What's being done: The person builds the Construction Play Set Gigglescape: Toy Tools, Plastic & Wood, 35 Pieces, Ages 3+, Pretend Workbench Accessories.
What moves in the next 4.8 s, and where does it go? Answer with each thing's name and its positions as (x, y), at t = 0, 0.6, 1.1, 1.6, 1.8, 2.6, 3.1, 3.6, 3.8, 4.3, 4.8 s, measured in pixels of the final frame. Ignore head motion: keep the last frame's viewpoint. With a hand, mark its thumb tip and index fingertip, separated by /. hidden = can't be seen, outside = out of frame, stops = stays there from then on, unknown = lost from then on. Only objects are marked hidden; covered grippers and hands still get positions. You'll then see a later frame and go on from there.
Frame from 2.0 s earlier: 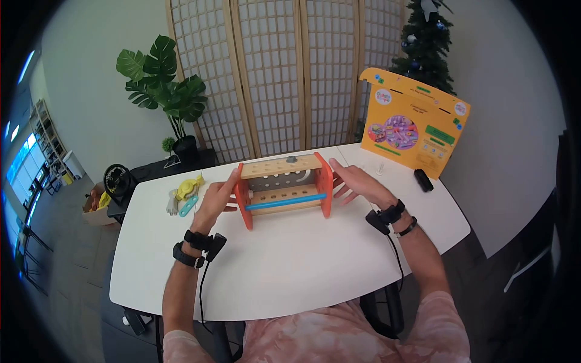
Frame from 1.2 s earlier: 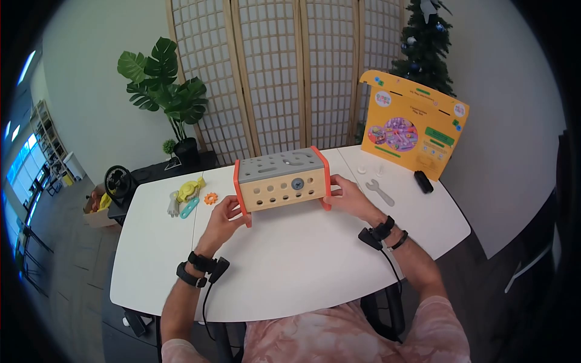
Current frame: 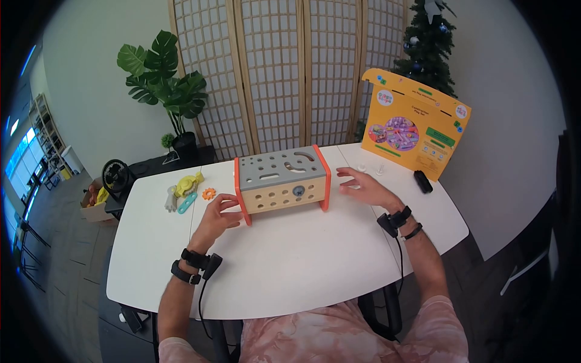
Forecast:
orange gear: (209, 194) (209, 194) (209, 194) (209, 194) (209, 194) (210, 196) (203, 173) (264, 196) (269, 196) stops
white toy bolt: (379, 169) hidden hidden hidden (379, 169) (359, 161) (341, 174) (315, 194) (305, 203) (279, 206) (274, 204)
left hand: (242, 211)/(238, 198) (197, 198)/(196, 192) (192, 200)/(191, 195) (191, 200)/(189, 195) (184, 198)/(183, 194) (212, 198)/(206, 192) (197, 168)/(200, 160) (259, 197)/(259, 187) (263, 199)/(263, 189) (264, 196)/(264, 189) (257, 193)/(256, 183)
right hand: (341, 189)/(338, 169) (367, 174)/(354, 165) (367, 173)/(359, 169) (384, 169)/(380, 163) (378, 174)/(378, 170) (358, 160)/(355, 157) (342, 180)/(345, 176) (320, 203)/(325, 199) (311, 213)/(312, 204) (282, 216)/(282, 204) (272, 210)/(275, 186)

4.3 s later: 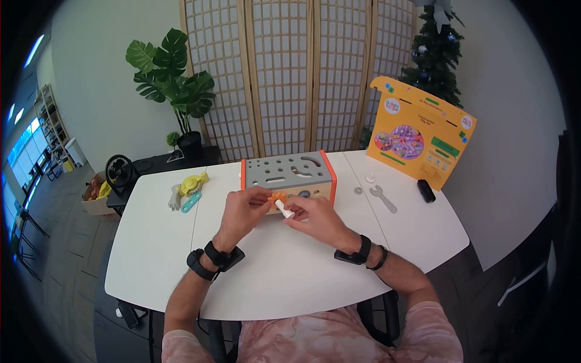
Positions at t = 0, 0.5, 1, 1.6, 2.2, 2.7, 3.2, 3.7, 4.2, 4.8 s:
white toy nut: (370, 179) (370, 179) (370, 179) (370, 179) (370, 179) (364, 184) (358, 189) (346, 219) (328, 254) (322, 164)
left hand: (270, 199)/(269, 192) (263, 195)/(262, 186) (260, 191)/(263, 175) (262, 191)/(264, 175) (262, 192)/(263, 176) (263, 194)/(264, 176) (263, 195)/(265, 176) (264, 196)/(263, 175) (264, 197)/(263, 175) (260, 196)/(253, 165)
right hand: (287, 220)/(287, 208) (277, 214)/(281, 190) (273, 209)/(279, 179) (275, 205)/(278, 178) (352, 193)/(352, 192) (373, 183)/(369, 181) (363, 154)/(361, 153) (318, 278)/(316, 252) (324, 259)/(332, 252) (316, 167)/(322, 164)

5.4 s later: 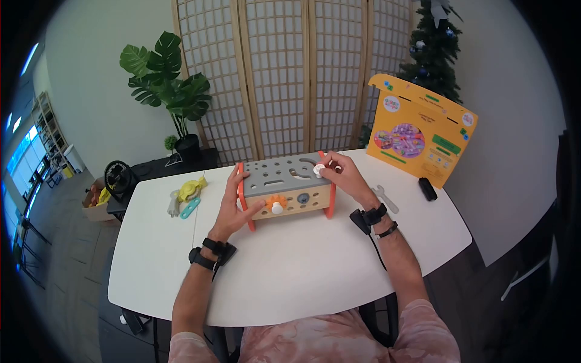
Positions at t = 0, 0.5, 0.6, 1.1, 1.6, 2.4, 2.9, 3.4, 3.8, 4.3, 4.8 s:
yellow toy circular saw: (188, 191) (188, 191) (188, 191) (188, 191) (188, 191) (188, 191) (188, 191) (188, 191) (186, 189) (219, 137) (245, 152)
right hand: (317, 170)/(323, 168) (321, 175)/(320, 165) (321, 174)/(317, 167) (320, 177)/(323, 170) (322, 178)/(317, 165) (317, 179)/(324, 168) (318, 182)/(323, 166) (317, 192)/(316, 157) stops

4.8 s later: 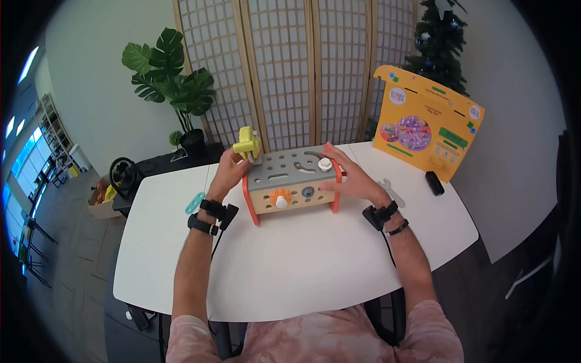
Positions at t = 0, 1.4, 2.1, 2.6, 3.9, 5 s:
teal strip with holes: (195, 202) (200, 199) (250, 181) (255, 180) stops
left hand: (256, 153)/(256, 146) (198, 207)/(189, 204) (240, 185)/(244, 172) (247, 185)/(251, 172) (249, 185)/(251, 173) (250, 186)/(244, 166)

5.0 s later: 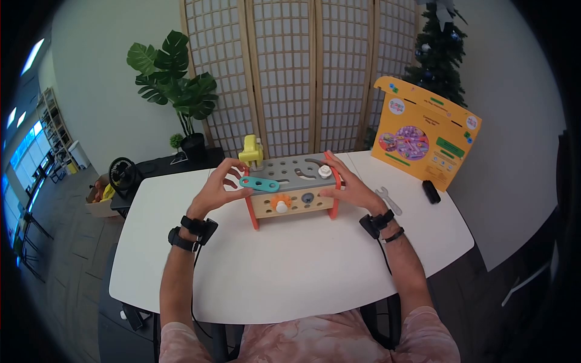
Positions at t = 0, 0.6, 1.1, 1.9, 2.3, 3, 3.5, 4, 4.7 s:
left hand: (251, 190)/(246, 171) (249, 213)/(244, 203) (254, 210)/(241, 172) (256, 210)/(241, 181) (257, 210)/(241, 182) (258, 212)/(241, 185) (258, 213)/(241, 185) (261, 193)/(250, 178) (263, 191)/(261, 180)

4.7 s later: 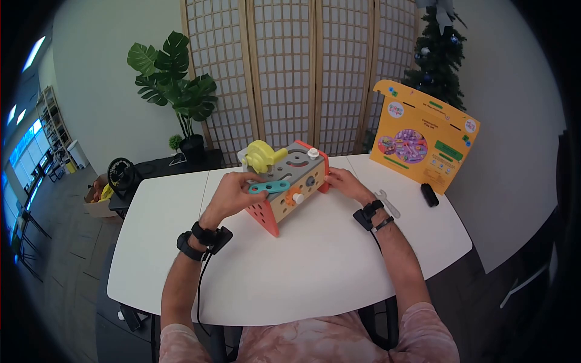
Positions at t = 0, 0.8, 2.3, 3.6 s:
gray toy nut: hidden hidden (312, 214) (295, 218)
gray toy wrench: (389, 204) (389, 204) (389, 204) (361, 210)
left hand: (263, 193)/(261, 182) (265, 193)/(262, 182) (230, 220)/(224, 221) (240, 252)/(224, 245)
right hand: (325, 175)/(319, 170) (325, 175)/(319, 169) (322, 218)/(321, 217) (374, 203)/(372, 199)

